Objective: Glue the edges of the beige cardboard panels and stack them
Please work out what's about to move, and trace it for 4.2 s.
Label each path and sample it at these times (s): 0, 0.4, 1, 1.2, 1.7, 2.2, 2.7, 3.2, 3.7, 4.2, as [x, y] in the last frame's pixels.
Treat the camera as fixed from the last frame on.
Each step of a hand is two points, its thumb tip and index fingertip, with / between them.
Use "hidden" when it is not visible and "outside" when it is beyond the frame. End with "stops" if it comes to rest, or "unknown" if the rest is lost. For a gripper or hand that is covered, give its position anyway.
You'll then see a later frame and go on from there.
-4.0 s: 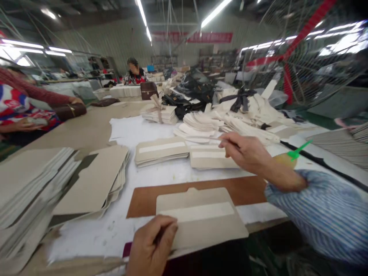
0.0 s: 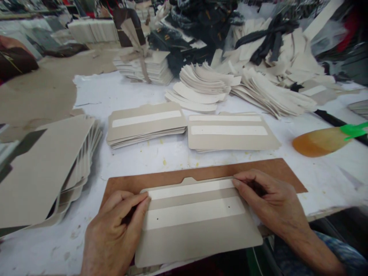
narrow white strip: [191, 189] [187, 190] [186, 190] [186, 189] [185, 180] stops
left hand: [145, 201]/[148, 197] [147, 201]/[147, 197] [148, 201]/[146, 197] [147, 202]/[146, 196] [137, 203]/[140, 195] [161, 223]/[157, 201] [166, 221]/[159, 198] [167, 224]/[161, 200] [162, 218]/[159, 200] [193, 227]/[177, 200]
right hand: [236, 180]/[234, 184] [237, 179]/[235, 186] [238, 180]/[235, 187] [238, 179]/[236, 188] [255, 175]/[252, 181] [255, 194]/[234, 184] [247, 196]/[230, 186] [246, 195]/[230, 185] [247, 192]/[232, 184] [215, 205]/[205, 192]

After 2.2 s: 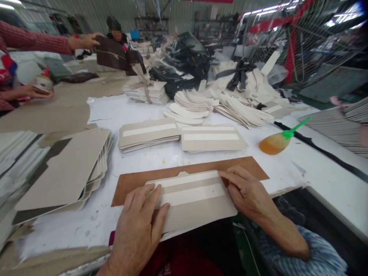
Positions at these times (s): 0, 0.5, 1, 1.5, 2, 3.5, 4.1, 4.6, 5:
left hand: [163, 203]/[160, 187] [167, 204]/[161, 187] [168, 205]/[163, 188] [164, 201]/[161, 188] [188, 207]/[175, 188] [177, 219]/[165, 201] stops
right hand: [231, 179]/[216, 174] [227, 182]/[215, 177] [227, 182]/[215, 176] [227, 180]/[217, 176] [203, 189]/[196, 181] [179, 195]/[176, 188] [180, 195]/[176, 186] [181, 197]/[177, 188] [181, 197]/[177, 190]

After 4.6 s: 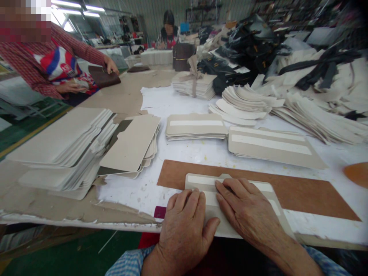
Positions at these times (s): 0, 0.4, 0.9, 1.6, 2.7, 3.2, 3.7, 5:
beige cardboard panel: [215, 205] [215, 205] [215, 205] [215, 205] [215, 205] [219, 200] [246, 195] [285, 145]
narrow white strip: [212, 182] [212, 182] [212, 182] [212, 182] [212, 182] [214, 178] [239, 167] [284, 135]
left hand: [217, 217]/[205, 196] [216, 217]/[205, 196] [217, 218]/[205, 196] [215, 217]/[204, 196] [201, 208]/[199, 192] [195, 209]/[187, 182] [219, 220]/[206, 176] [191, 172]/[196, 174]
right hand: [220, 196]/[215, 187] [220, 196]/[215, 188] [220, 196]/[214, 188] [220, 197]/[214, 190] [260, 192]/[247, 186] [280, 215]/[276, 197] [329, 200]/[321, 181] [206, 134]/[204, 133]

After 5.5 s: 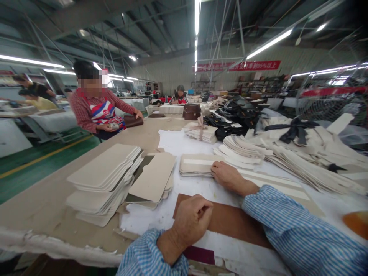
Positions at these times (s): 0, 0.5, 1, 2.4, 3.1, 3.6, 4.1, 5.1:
beige cardboard panel: [200, 163] [200, 164] [202, 156] [255, 244] [249, 241] [256, 250] stops
glue bottle with green nozzle: [358, 225] [358, 225] [358, 225] [358, 225] [367, 216] [304, 223] [246, 214] [231, 200]
left hand: [208, 209]/[213, 211] [211, 214]/[212, 210] [209, 209]/[210, 209] outside/[255, 267] [247, 264]/[242, 234] outside/[246, 239] outside/[246, 233] outside/[245, 242]
right hand: [213, 173]/[213, 174] [211, 170]/[214, 173] [214, 152]/[211, 153] outside [353, 215]/outside [300, 236]/[295, 212] [239, 217]/[238, 205] [228, 202]/[230, 201]

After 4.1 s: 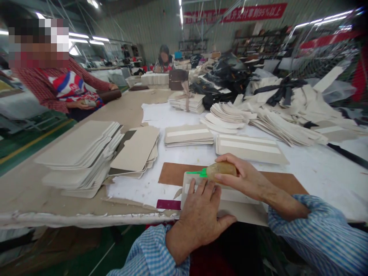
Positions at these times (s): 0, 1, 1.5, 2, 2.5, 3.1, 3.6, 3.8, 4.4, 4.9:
glue bottle with green nozzle: [221, 171] [209, 162] [211, 162] [207, 161] [212, 160] [227, 161] [248, 164] [258, 166] [295, 173] [289, 172]
left hand: [239, 220]/[222, 186] [237, 219]/[220, 193] [236, 220]/[220, 192] [235, 218]/[220, 191] [234, 217]/[221, 192] [234, 217]/[220, 190] [231, 214]/[219, 189] [230, 214]/[219, 188] [226, 212]/[218, 188] [226, 212]/[218, 188]
right hand: [214, 174]/[215, 165] [206, 164]/[208, 163] [208, 163]/[210, 162] [205, 162]/[206, 161] [212, 162]/[213, 162] [227, 162]/[225, 161] [244, 164]/[244, 164] [253, 166]/[253, 165] [286, 169]/[285, 169] [279, 168]/[279, 168]

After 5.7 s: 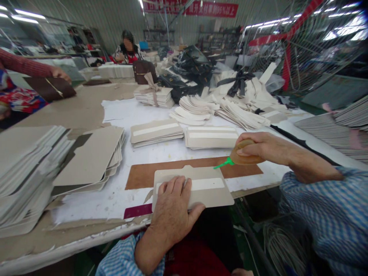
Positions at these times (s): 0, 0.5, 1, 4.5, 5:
glue bottle with green nozzle: [245, 153] [229, 152] [211, 155] hidden hidden
right hand: [239, 152]/[239, 151] [223, 151]/[224, 151] [206, 154]/[206, 153] unknown

